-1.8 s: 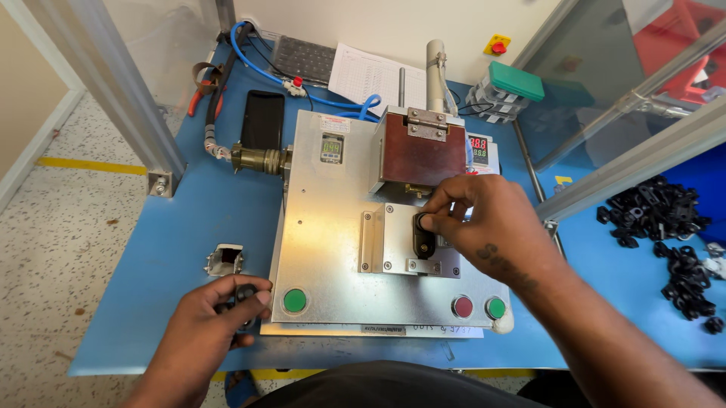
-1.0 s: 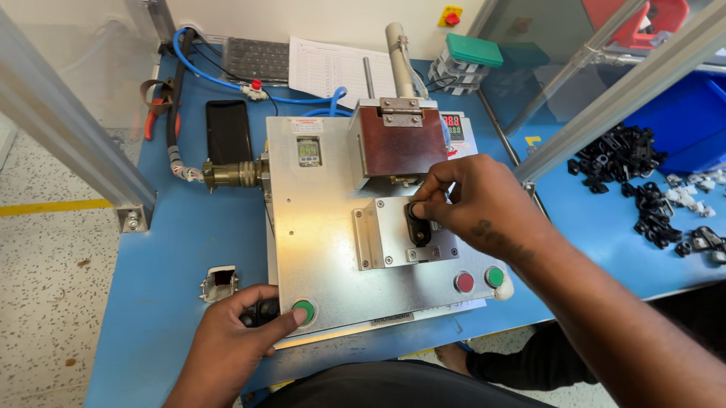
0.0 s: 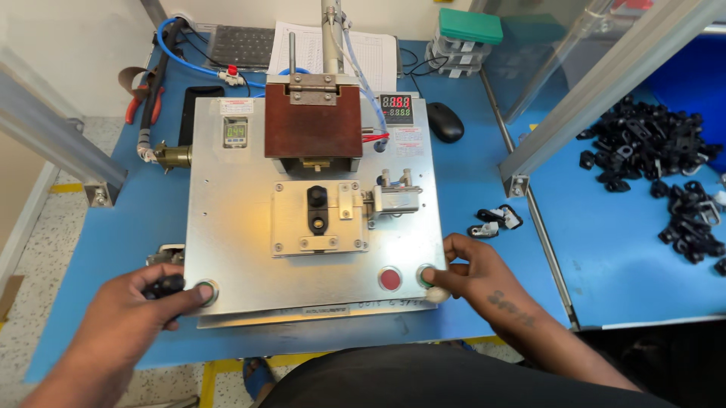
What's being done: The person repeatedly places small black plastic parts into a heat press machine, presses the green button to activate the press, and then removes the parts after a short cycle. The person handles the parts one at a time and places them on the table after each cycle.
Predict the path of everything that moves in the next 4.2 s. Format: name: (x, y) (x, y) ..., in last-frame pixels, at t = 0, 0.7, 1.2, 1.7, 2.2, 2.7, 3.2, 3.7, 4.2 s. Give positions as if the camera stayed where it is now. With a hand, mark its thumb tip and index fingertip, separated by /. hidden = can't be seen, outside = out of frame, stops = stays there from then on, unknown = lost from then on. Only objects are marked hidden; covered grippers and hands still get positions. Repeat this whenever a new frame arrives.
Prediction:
handful of black plastic parts: (165, 288) (169, 255) (152, 257) (136, 259) (181, 284) (174, 285) (171, 307) (177, 307) (184, 287)
black plastic part with white clip: (318, 210) (318, 210) (316, 207) (165, 253) hidden hidden hidden hidden hidden
black plastic part with white clip: (483, 230) (483, 231) (452, 192) (323, 208) stops
left hand: (212, 291)/(195, 288) (222, 247)/(207, 245) (340, 205)/(322, 185) (170, 237)/(172, 236) (227, 284)/(218, 281) (226, 285)/(213, 285) (194, 289)/(196, 280) (200, 288)/(204, 289) (225, 285)/(218, 286)
right hand: (420, 272)/(426, 266) (490, 241)/(493, 222) (464, 205)/(460, 172) (318, 203)/(322, 179) (395, 238)/(421, 201) (429, 271)/(436, 270) (324, 210)/(329, 178) (331, 196)/(329, 179) (329, 198)/(326, 184)

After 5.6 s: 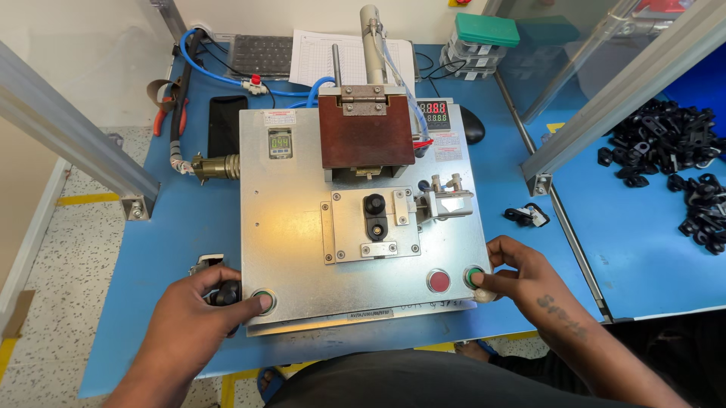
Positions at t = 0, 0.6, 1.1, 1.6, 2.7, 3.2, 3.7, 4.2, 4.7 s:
handful of black plastic parts: (225, 295) (222, 295) (214, 297) (205, 268) (217, 281) (220, 281) (221, 294) stops
black plastic part with white clip: (533, 215) (533, 215) (533, 215) (530, 214) (391, 209) (388, 208) (380, 214) stops
left hand: (272, 298)/(254, 296) (271, 300)/(251, 299) (260, 300)/(244, 300) (255, 262)/(237, 256) (246, 279)/(237, 270) (264, 283)/(241, 266) (272, 295)/(233, 288) stops
right hand: (466, 275)/(473, 269) (464, 275)/(477, 274) (462, 273)/(468, 268) (533, 227)/(538, 205) (373, 200)/(389, 189) (381, 212)/(388, 187) (436, 290)/(436, 277) (393, 273)/(383, 218) (411, 266)/(409, 219)

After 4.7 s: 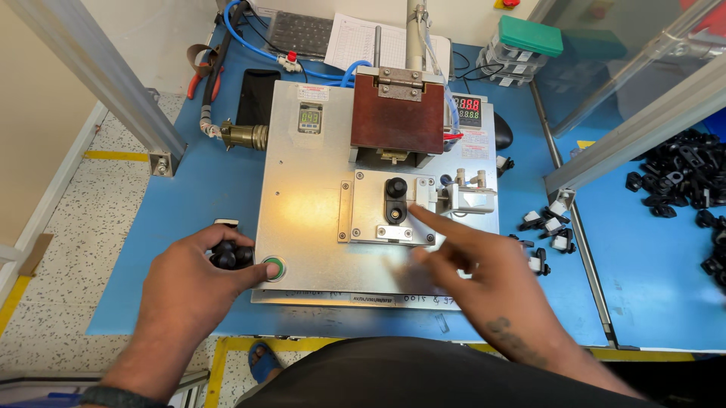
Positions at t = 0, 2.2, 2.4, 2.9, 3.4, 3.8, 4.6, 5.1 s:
black plastic part with white clip: (395, 201) (402, 198) (400, 199) (395, 203) (395, 203) (395, 203) (398, 201) (221, 258)
black plastic part with white clip: hidden hidden hidden hidden hidden hidden (488, 222) (408, 204)
left hand: (281, 268)/(246, 256) (7, 279)/outside (206, 271)/(206, 251) (286, 265)/(274, 262) (266, 267)/(259, 265) (253, 272)/(236, 261) (410, 191)/(401, 171) (246, 236)/(245, 233)
right hand: (423, 257)/(427, 211) (404, 186)/(398, 174) (403, 189)/(395, 174) (485, 264)/(502, 250) (476, 278)/(480, 279) (484, 274)/(491, 273) (502, 230)/(495, 207) (398, 198)/(393, 174)

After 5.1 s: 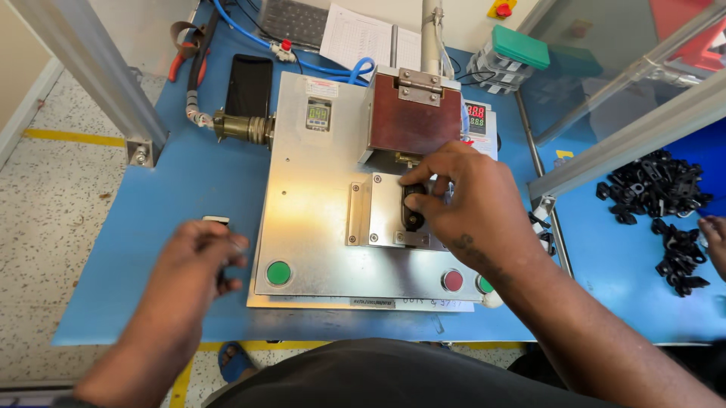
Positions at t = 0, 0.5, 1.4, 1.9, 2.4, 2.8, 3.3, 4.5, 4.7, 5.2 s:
black plastic part with white clip: (216, 258) (233, 269) (241, 272) (247, 274) (253, 272) (258, 271) (245, 271) (237, 226) (339, 190) (265, 194)
black plastic part with white clip: hidden hidden hidden hidden hidden hidden hidden (483, 244) (492, 257) (454, 211)
left hand: (243, 235)/(240, 232) (278, 268)/(268, 269) (295, 285)/(276, 257) (299, 288)/(286, 255) (302, 290)/(285, 260) (303, 293)/(284, 266) (288, 271)/(282, 264) (291, 230)/(269, 204) (378, 206)/(364, 177) (425, 192)/(414, 183)
right hand: (411, 202)/(407, 178) (478, 260)/(505, 234) (418, 206)/(418, 182) (418, 193)/(420, 181) (422, 196)/(425, 189) (423, 197)/(427, 190) (481, 279)/(497, 269) (497, 249)/(487, 237) (499, 262)/(500, 252) (479, 205)/(478, 191)

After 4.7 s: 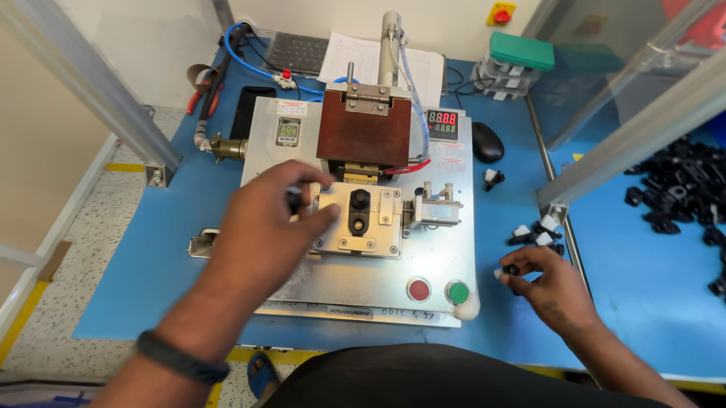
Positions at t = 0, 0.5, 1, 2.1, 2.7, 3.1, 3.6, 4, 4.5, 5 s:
black plastic part with white clip: (295, 201) (232, 206) (174, 211) (214, 267) (183, 271) (189, 279) (211, 278) (223, 275) (207, 274) (199, 268)
black plastic part with white clip: (358, 212) (359, 213) (210, 217) hidden hidden hidden hidden hidden hidden hidden
black plastic part with white clip: (506, 273) (438, 221) (399, 220) (377, 218) (386, 215) (388, 216) (373, 215) (359, 212) stops
left hand: (333, 215)/(323, 188) (374, 199)/(363, 191) (216, 203)/(213, 202) (259, 274)/(250, 270) (215, 255)/(221, 255) (226, 271)/(234, 271) (256, 283)/(250, 281) (264, 280)/(251, 280) (252, 280)/(237, 285) (244, 277)/(226, 272)
right hand: (500, 277)/(503, 266) (425, 210)/(428, 196) (349, 200)/(360, 186) (456, 289)/(464, 292) (368, 202)/(370, 190) (374, 203)/(379, 193) (368, 203)/(376, 193) (437, 247)/(463, 230) (452, 288)/(460, 289) (452, 291)/(451, 275)

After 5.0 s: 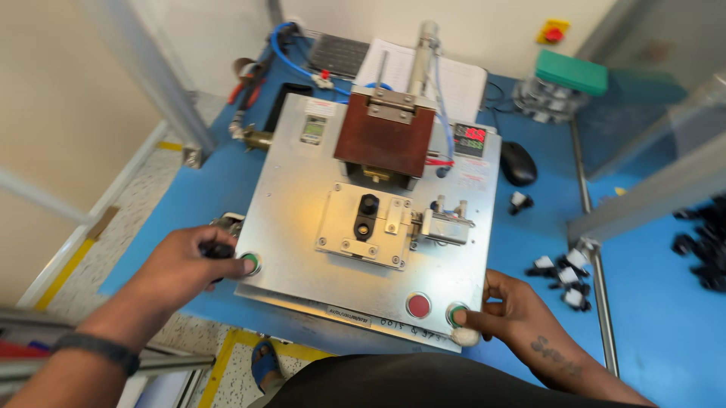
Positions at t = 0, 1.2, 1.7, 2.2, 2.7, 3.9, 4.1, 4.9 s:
black plastic part with white clip: (366, 216) (315, 138) hidden hidden hidden hidden hidden hidden
black plastic part with white clip: hidden (414, 229) (398, 221) (384, 224) (384, 224) (388, 227) (386, 226) (367, 220)
left hand: (253, 265)/(239, 257) (341, 157)/(334, 142) (263, 259)/(258, 244) (264, 266)/(254, 248) (251, 252)/(247, 253) (261, 260)/(254, 259) (266, 273)/(253, 267) (255, 272)/(237, 264)
right hand: (458, 315)/(460, 298) (403, 217)/(412, 206) (365, 207)/(372, 193) (471, 317)/(480, 317) (467, 286)/(489, 260) (381, 210)/(390, 204) (382, 210)/(389, 203) (462, 318)/(469, 316)

